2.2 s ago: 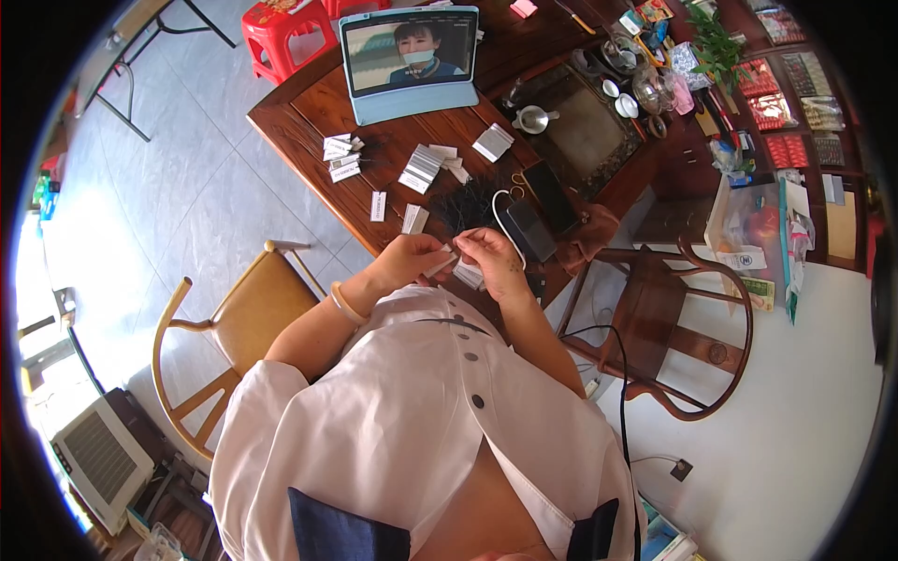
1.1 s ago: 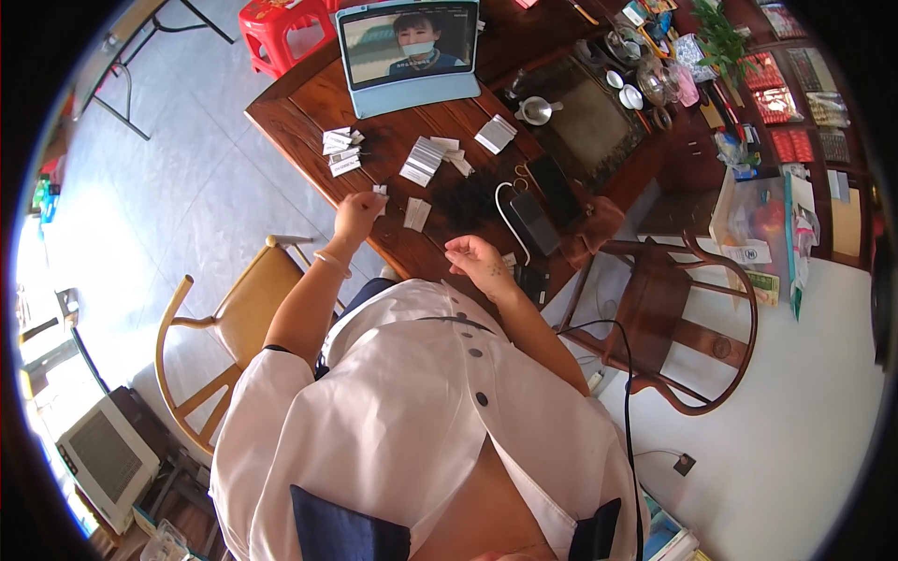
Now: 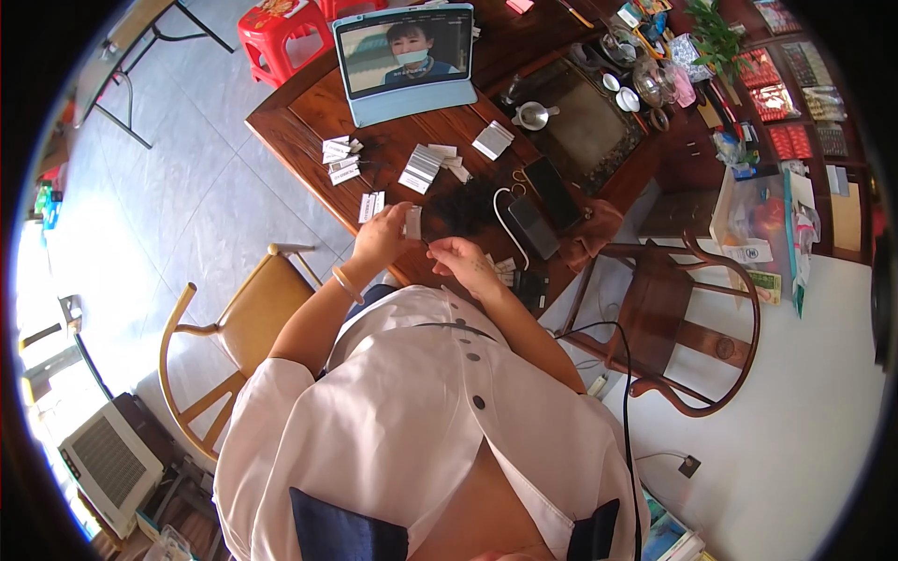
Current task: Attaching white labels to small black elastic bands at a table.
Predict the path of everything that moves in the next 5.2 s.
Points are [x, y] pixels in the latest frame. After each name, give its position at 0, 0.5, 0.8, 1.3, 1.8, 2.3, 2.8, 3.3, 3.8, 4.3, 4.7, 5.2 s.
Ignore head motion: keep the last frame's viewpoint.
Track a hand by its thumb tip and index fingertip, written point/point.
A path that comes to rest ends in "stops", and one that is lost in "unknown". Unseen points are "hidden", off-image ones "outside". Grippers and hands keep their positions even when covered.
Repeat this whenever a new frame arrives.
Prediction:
white paper label: [413, 223] [441, 235] [408, 231] [403, 237] [413, 241] [435, 232] [436, 228] [441, 237] [445, 236] [444, 235] [439, 234] [398, 234]
white paper label: [414, 226] [456, 237] [449, 249] [437, 248] stops
white printed label: hidden hidden hidden [474, 264] [471, 268] [450, 248] [443, 232] [441, 238] [445, 237] [445, 236] [439, 234] hidden
left hand: [414, 244]/[409, 207] [442, 246]/[444, 236] [410, 227]/[417, 228] [405, 235]/[411, 240] [417, 240]/[420, 247] [441, 231]/[445, 232] [441, 229]/[447, 231] [446, 233]/[455, 239] [448, 234]/[457, 246] [448, 234]/[456, 247] [444, 233]/[448, 247] [405, 236]/[406, 244]
right hand: [436, 249]/[431, 247] [444, 247]/[446, 251] [441, 258]/[440, 262] [481, 253]/[481, 250] [476, 271]/[481, 261] [453, 250]/[451, 253] [436, 258]/[450, 228] [439, 262]/[447, 223] [440, 262]/[454, 221] [439, 263]/[453, 219] [437, 264]/[448, 223] [471, 233]/[476, 222]

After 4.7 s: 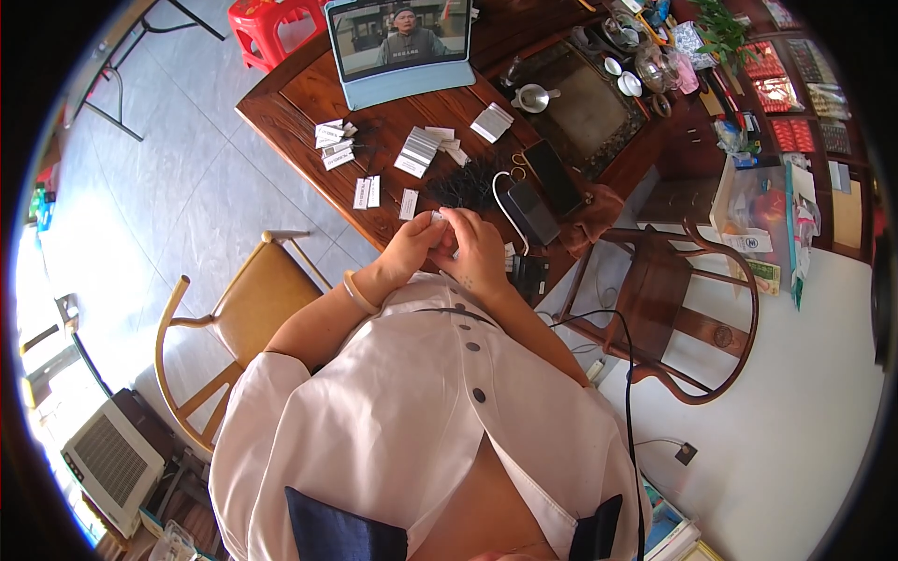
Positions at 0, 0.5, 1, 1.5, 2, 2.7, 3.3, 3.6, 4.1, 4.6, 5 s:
white paper label: [438, 220] [395, 221] [385, 210] [412, 211] [413, 216] [422, 217] [430, 218] [430, 215] [441, 218] [446, 226] [451, 220]
black elastic band: hidden [469, 213] [472, 206] [478, 231] [479, 236] [480, 242] [447, 236] [453, 236] [452, 221] [452, 220] [457, 214]
left hand: [443, 219]/[447, 233] [402, 221]/[403, 230] [409, 219]/[396, 215] [435, 223]/[423, 215] [434, 232]/[422, 225] unknown
right hand: [436, 250]/[447, 208] [470, 218]/[475, 207] [475, 206]/[480, 204] [482, 236]/[487, 230] [485, 239]/[490, 235] [485, 247]/[490, 242] [450, 247]/[452, 231] [456, 243]/[461, 240] [457, 222]/[466, 224] [453, 225]/[463, 224] [455, 219]/[457, 218]

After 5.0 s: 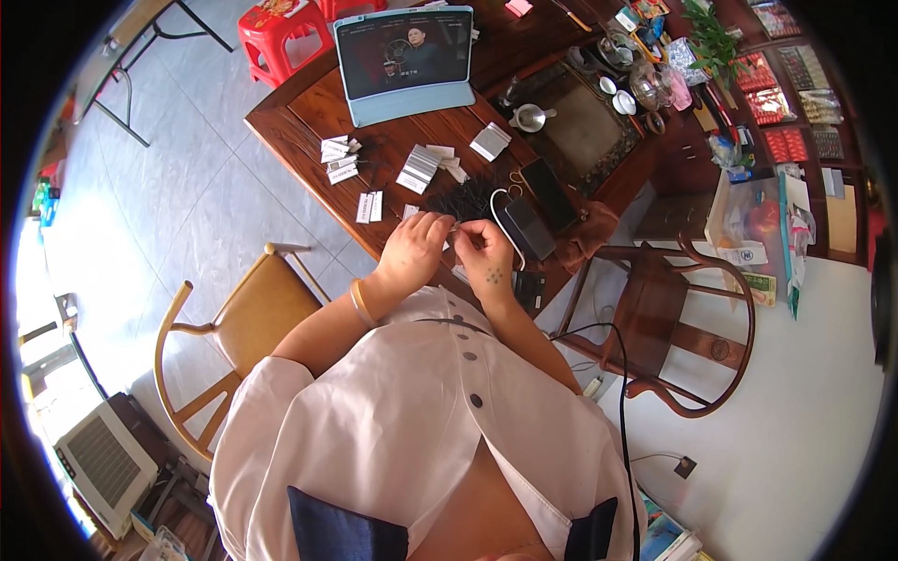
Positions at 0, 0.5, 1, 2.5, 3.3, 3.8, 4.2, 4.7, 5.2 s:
white paper label: [450, 233] [446, 222] [459, 246] [450, 243] [448, 264] [459, 256] [453, 246] [459, 252] [460, 253]
black elastic band: [456, 227] [447, 230] [462, 235] [468, 239] [471, 247] [487, 249] [475, 240] [480, 246] [482, 248]
left hand: [441, 241]/[452, 220] [434, 237]/[443, 215] [456, 255]/[465, 250] [455, 241]/[460, 248] [456, 245]/[459, 254] [466, 256]/[471, 261] [458, 248]/[461, 249] [463, 260]/[462, 266] [462, 262]/[458, 267]
right hand: [454, 232]/[456, 231] [452, 234]/[449, 239] [473, 229]/[464, 228] [474, 242]/[475, 226] [471, 250]/[474, 240] [506, 241]/[512, 225] [496, 228]/[480, 223] [510, 220]/[479, 222] [493, 229]/[486, 229]

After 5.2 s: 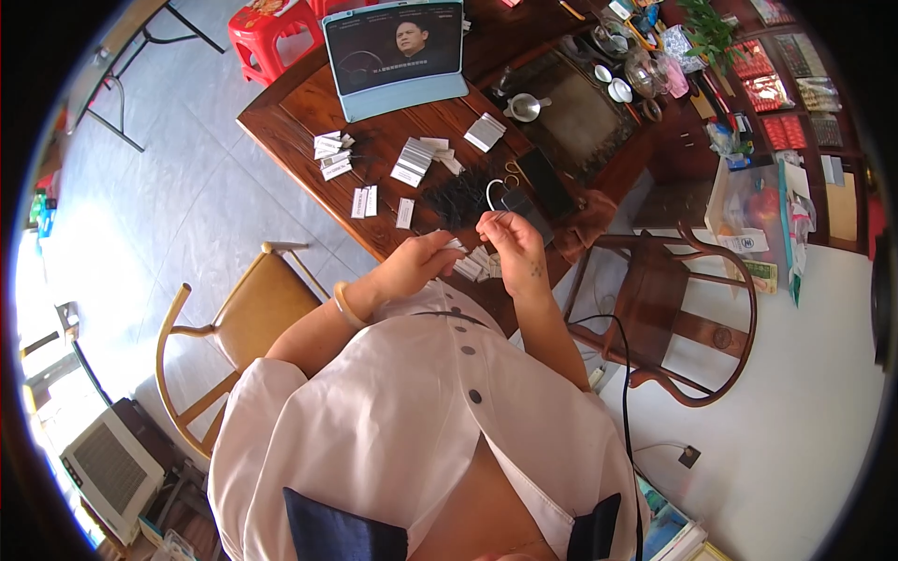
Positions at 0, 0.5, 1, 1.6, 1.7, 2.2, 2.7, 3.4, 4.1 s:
white paper label: [455, 245] [461, 249] [460, 254] [458, 259] [459, 255] [454, 248] [448, 260] stops
black elastic band: [477, 240] [477, 242] [444, 238] [463, 244] [460, 243] [459, 234] [470, 229] [466, 238] [462, 241]
left hand: [457, 254]/[453, 260] [456, 257]/[465, 230] [446, 237]/[449, 234] [453, 246]/[455, 247] [449, 240]/[451, 240] [445, 230]/[454, 231] [453, 238]/[459, 238] stops
right hand: [488, 220]/[481, 221] [462, 249]/[466, 243] [453, 260]/[454, 253] [464, 257]/[473, 240] [455, 256]/[466, 241] [465, 235]/[468, 228] [479, 226]/[482, 222] [489, 219]/[485, 217] [472, 234]/[468, 229]

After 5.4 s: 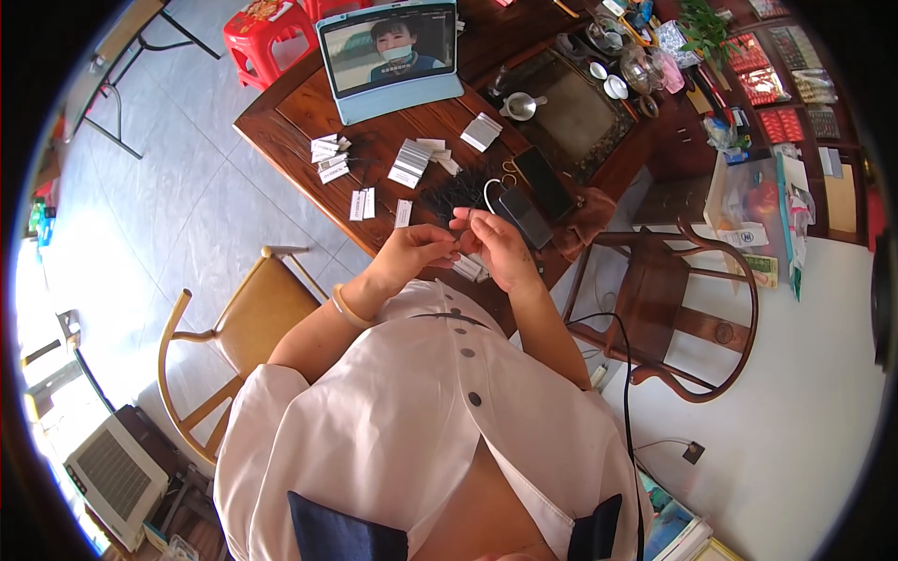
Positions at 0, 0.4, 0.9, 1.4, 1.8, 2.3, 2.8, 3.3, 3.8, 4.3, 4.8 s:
white paper label: [452, 258] [418, 247] [388, 238] [370, 178] [370, 178] hidden hidden hidden hidden hidden hidden
white paper label: hidden hidden [429, 243] [428, 243] [422, 246] [422, 249] [420, 244] [428, 246] [436, 247] [420, 241] [412, 262]
left hand: [449, 240]/[455, 243] [447, 245]/[450, 250] [394, 224]/[395, 226] [385, 203]/[380, 178] [369, 186]/[363, 170] [376, 195]/[368, 190] [356, 203]/[354, 184] [408, 235]/[409, 219] [431, 251]/[434, 242] [421, 247]/[425, 249] [415, 267]/[419, 264]
right hand: [473, 222]/[460, 215] [458, 243]/[461, 247] [431, 265]/[433, 251] [444, 255]/[445, 245] [430, 247]/[432, 241] [431, 246]/[433, 245] [431, 245]/[434, 245] [432, 252]/[434, 247] [443, 246]/[444, 234] [473, 263]/[476, 250] [475, 274]/[478, 262]

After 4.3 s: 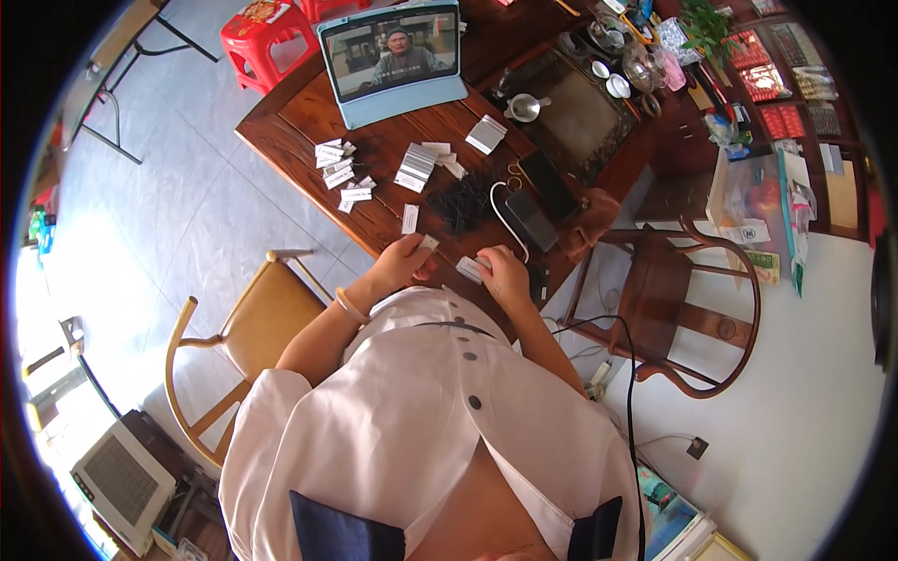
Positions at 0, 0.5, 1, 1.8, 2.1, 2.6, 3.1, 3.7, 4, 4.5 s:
white paper label: [427, 245] [419, 266] [418, 284] [431, 256] [439, 261] [435, 266] [416, 264] [380, 264] [377, 259] [399, 258]
white printed label: [471, 266] [470, 267] [461, 263] [449, 274] [442, 264] [435, 268] hidden hidden hidden hidden
black elastic band: hidden hidden hidden hidden hidden hidden hidden [460, 229] [462, 246] [475, 273]
left hand: [427, 251]/[432, 252] [422, 271]/[426, 268] [421, 287]/[424, 283] [432, 256]/[438, 255] [439, 265]/[445, 264] [435, 266]/[448, 266] [422, 264]/[431, 267] [390, 263]/[392, 268] [395, 262]/[392, 261] [422, 263]/[414, 258]
right hand: [479, 266]/[482, 253] [481, 276]/[484, 264] [464, 268]/[470, 257] [454, 271]/[456, 266] [442, 274]/[456, 268] [441, 294]/[447, 260] [449, 285]/[452, 250] [460, 244]/[466, 238] [465, 251]/[470, 249] [476, 273]/[482, 273]

